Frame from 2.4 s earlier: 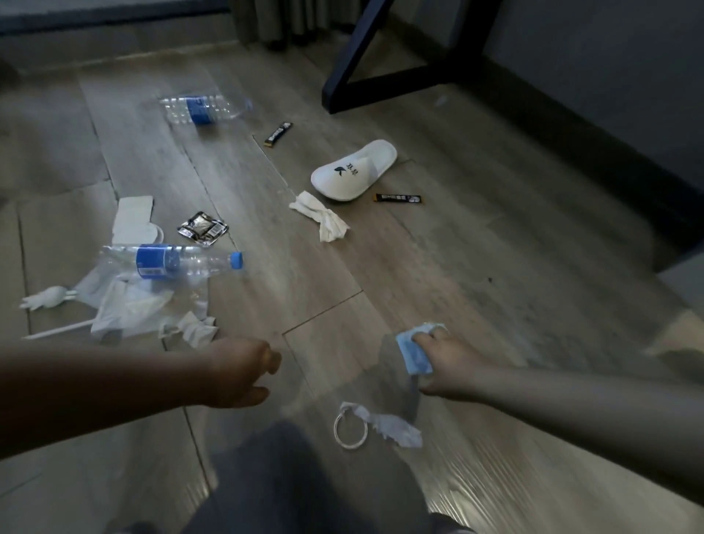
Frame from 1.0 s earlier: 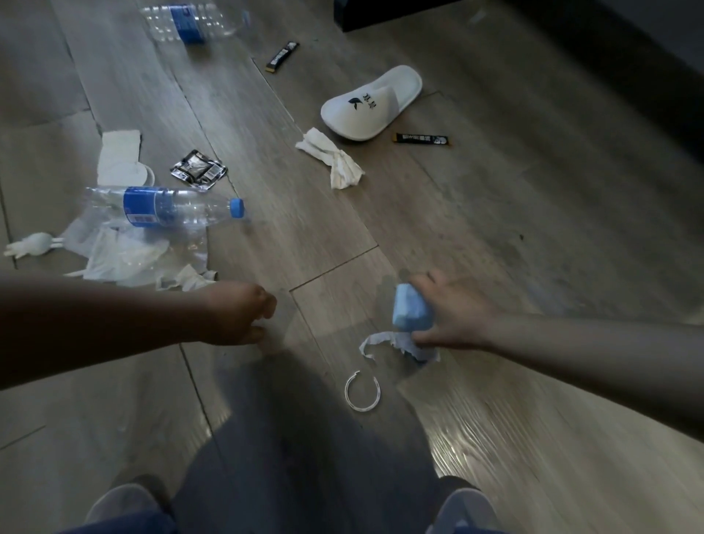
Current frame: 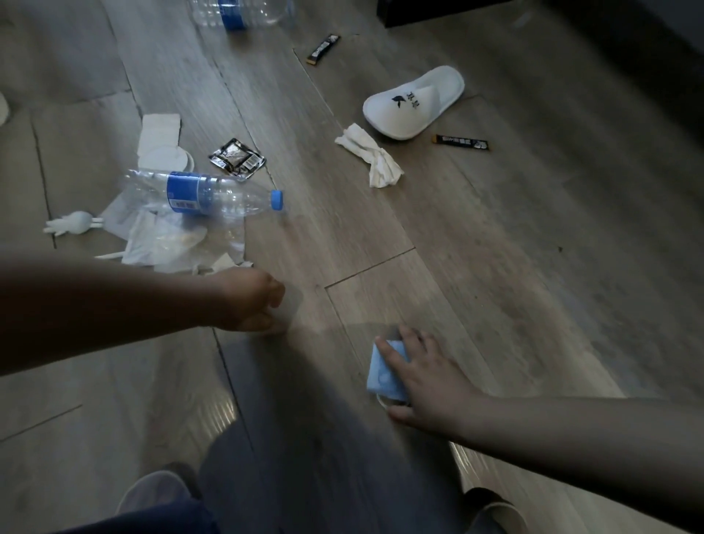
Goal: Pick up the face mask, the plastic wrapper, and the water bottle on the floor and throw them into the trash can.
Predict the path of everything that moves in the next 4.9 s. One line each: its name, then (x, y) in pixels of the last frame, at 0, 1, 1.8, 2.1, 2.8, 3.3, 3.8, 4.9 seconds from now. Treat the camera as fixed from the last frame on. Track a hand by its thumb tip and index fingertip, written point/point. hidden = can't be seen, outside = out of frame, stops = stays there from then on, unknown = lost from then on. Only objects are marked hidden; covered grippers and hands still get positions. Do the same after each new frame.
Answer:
blue face mask: (387, 370) (280, 286) (212, 264) (192, 276) (211, 277) (210, 273) (211, 263) (214, 245)
clear water bottle with blue label: (202, 194) (202, 194) (202, 194) (202, 194) (197, 195) (249, 165) (261, 169) (278, 181)
translucent plastic wrapper: (185, 239) (185, 239) (185, 239) (185, 239) (185, 239) (185, 239) (205, 217) (232, 221)
white straw: (110, 255) (110, 255) (42, 270) (90, 302) (192, 370) (204, 366) (245, 341) (242, 345)
thin plastic strip: hidden hidden hidden (242, 296) (249, 291) (251, 296) (244, 294) (231, 281)
small crumpled tissue: (225, 263) (225, 263) (147, 303) (160, 298) hidden hidden hidden hidden
left hand: (276, 317)/(278, 300) (172, 306)/(167, 267) (151, 309)/(112, 249) (164, 293)/(144, 262) (227, 261)/(153, 222) (236, 274)/(175, 236) (234, 268)/(186, 238) (231, 262)/(217, 239)
right hand: (381, 403)/(374, 332) (282, 310)/(276, 270) (219, 281)/(231, 222) (216, 274)/(220, 224) (225, 215)/(219, 163) (275, 208)/(285, 175) (283, 214)/(295, 176) (293, 215)/(302, 166)

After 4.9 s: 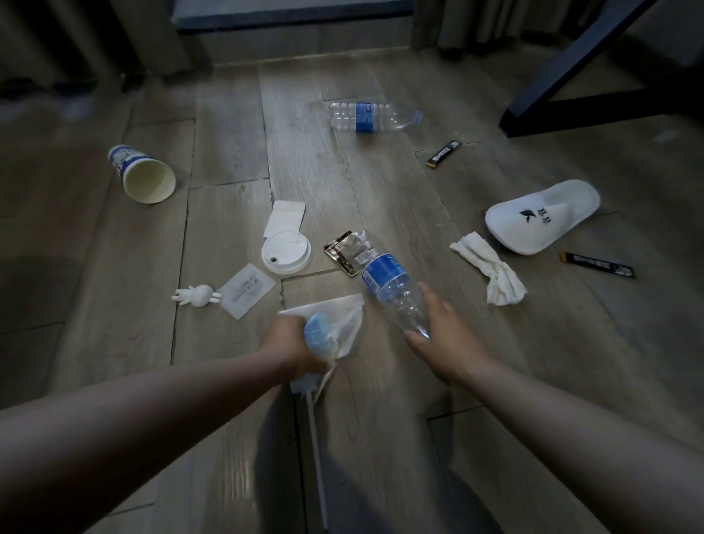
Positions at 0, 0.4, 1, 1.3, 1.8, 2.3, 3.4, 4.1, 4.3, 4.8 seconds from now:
blue face mask: (316, 344) (321, 337) (372, 275) (444, 176) hidden hidden hidden hidden hidden hidden
clear water bottle with blue label: (391, 285) (411, 283) (531, 193) outside hidden hidden hidden hidden hidden hidden
translucent plastic wrapper: (337, 319) (355, 323) (432, 234) (528, 94) hidden hidden hidden hidden hidden hidden
white straw: (317, 457) (325, 458) (420, 410) (537, 296) hidden hidden hidden hidden hidden hidden
thin plastic strip: (323, 383) (332, 388) (418, 306) (493, 236) hidden hidden hidden hidden hidden hidden
left hand: (330, 367)/(319, 335) (335, 360)/(323, 329) (402, 294)/(377, 272) (479, 198)/(458, 183) unknown
right hand: (404, 328)/(420, 275) (424, 327)/(443, 274) (524, 274)/(556, 211) (680, 190)/outside unknown

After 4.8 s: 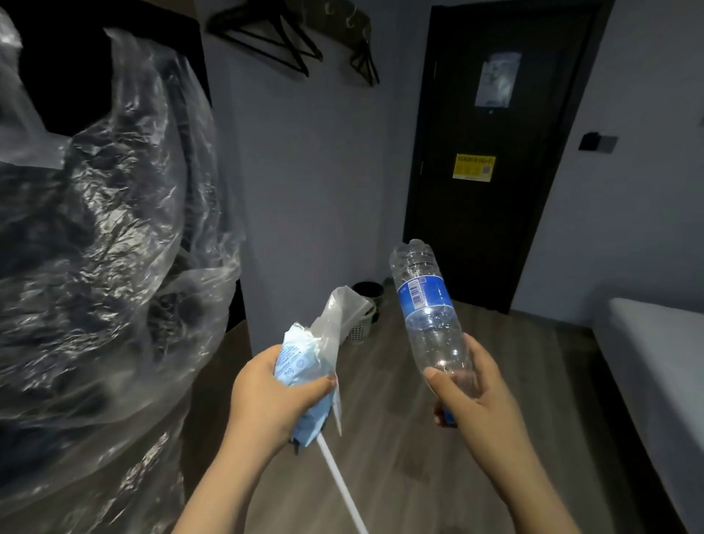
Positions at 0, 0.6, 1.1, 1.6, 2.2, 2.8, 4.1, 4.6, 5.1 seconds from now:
blue face mask: (304, 380) (323, 248) (335, 218) (364, 205) (356, 202) (360, 208) (356, 287) (357, 302) (357, 308)
clear water bottle with blue label: (431, 316) (410, 255) (401, 235) (407, 220) (394, 215) (389, 226) (375, 283) stops
translucent plastic wrapper: (340, 315) (338, 227) (346, 205) (372, 197) (362, 196) (365, 204) (361, 284) (359, 298) (356, 303)
white straw: (342, 484) (339, 316) (346, 269) (371, 246) (362, 232) (366, 230) (358, 293) (357, 310) (365, 317)
thin plastic strip: (337, 410) (336, 286) (343, 249) (368, 232) hidden hidden hidden hidden hidden
left hand: (330, 380)/(310, 375) (334, 273)/(323, 270) (341, 240)/(333, 239) (365, 225)/(360, 223) (360, 217)/(354, 217) (363, 219)/(357, 220) (358, 289)/(355, 289) (361, 303)/(353, 304) (362, 308)/(351, 310)
right hand: (429, 372)/(453, 329) (402, 266)/(418, 248) (393, 240)/(403, 228) (405, 219)/(410, 211) (390, 210)/(396, 205) (388, 220)/(393, 218) (376, 277)/(381, 277) (377, 288)/(382, 287) (379, 293)/(383, 292)

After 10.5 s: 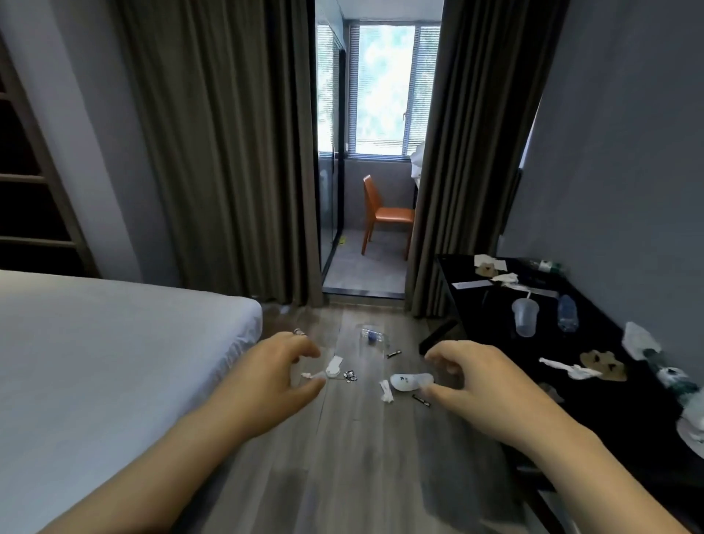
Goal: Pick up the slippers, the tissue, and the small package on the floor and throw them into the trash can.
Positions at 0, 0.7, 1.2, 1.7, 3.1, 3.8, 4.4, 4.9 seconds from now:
left hand: (329, 375)/(327, 354) (326, 280)/(325, 272) (342, 252)/(340, 248) (336, 255)/(334, 253) (346, 330)/(346, 331) (350, 376)/(350, 376) (330, 371)/(330, 368) (315, 375)/(310, 369)
right hand: (420, 382)/(418, 354) (375, 284)/(380, 277) (379, 255)/(382, 250) (369, 257)/(371, 256) (374, 337)/(376, 338) (369, 377)/(371, 376) (355, 376)/(355, 374) (348, 377)/(348, 377)

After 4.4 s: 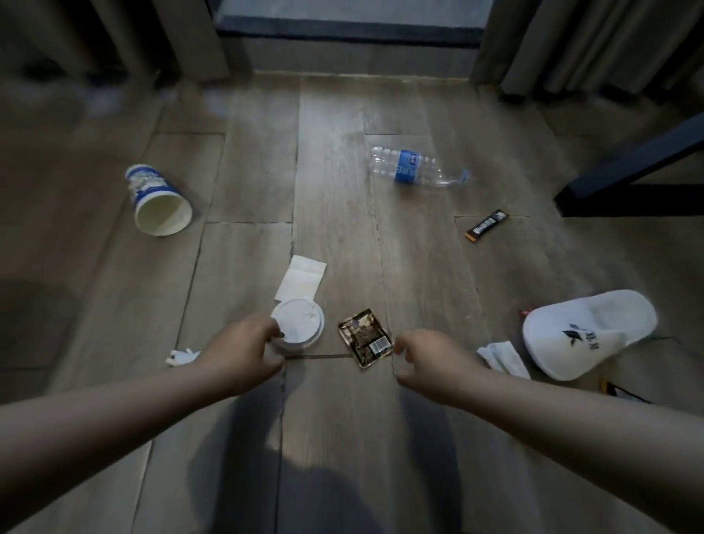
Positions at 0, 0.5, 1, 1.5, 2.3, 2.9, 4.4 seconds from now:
white rabbit figure: (181, 358) (202, 359) hidden hidden hidden hidden (281, 320)
small translucent sachet: (246, 353) (246, 353) (266, 371) (273, 364) (278, 334) (292, 328) (292, 328)
folded white paper: (301, 279) (301, 279) (301, 279) (301, 279) (301, 279) (301, 279) (275, 248)
left hand: (283, 350)/(280, 333) (224, 365)/(199, 335) (281, 381)/(260, 333) (279, 381)/(267, 342) (289, 327)/(283, 305) (302, 286)/(288, 266) (257, 254)/(261, 257)
right hand: (397, 363)/(391, 345) (365, 369)/(362, 357) (374, 368)/(370, 351) (379, 371)/(376, 351) (387, 361)/(383, 345) (394, 357)/(389, 346) (368, 349)/(378, 324)

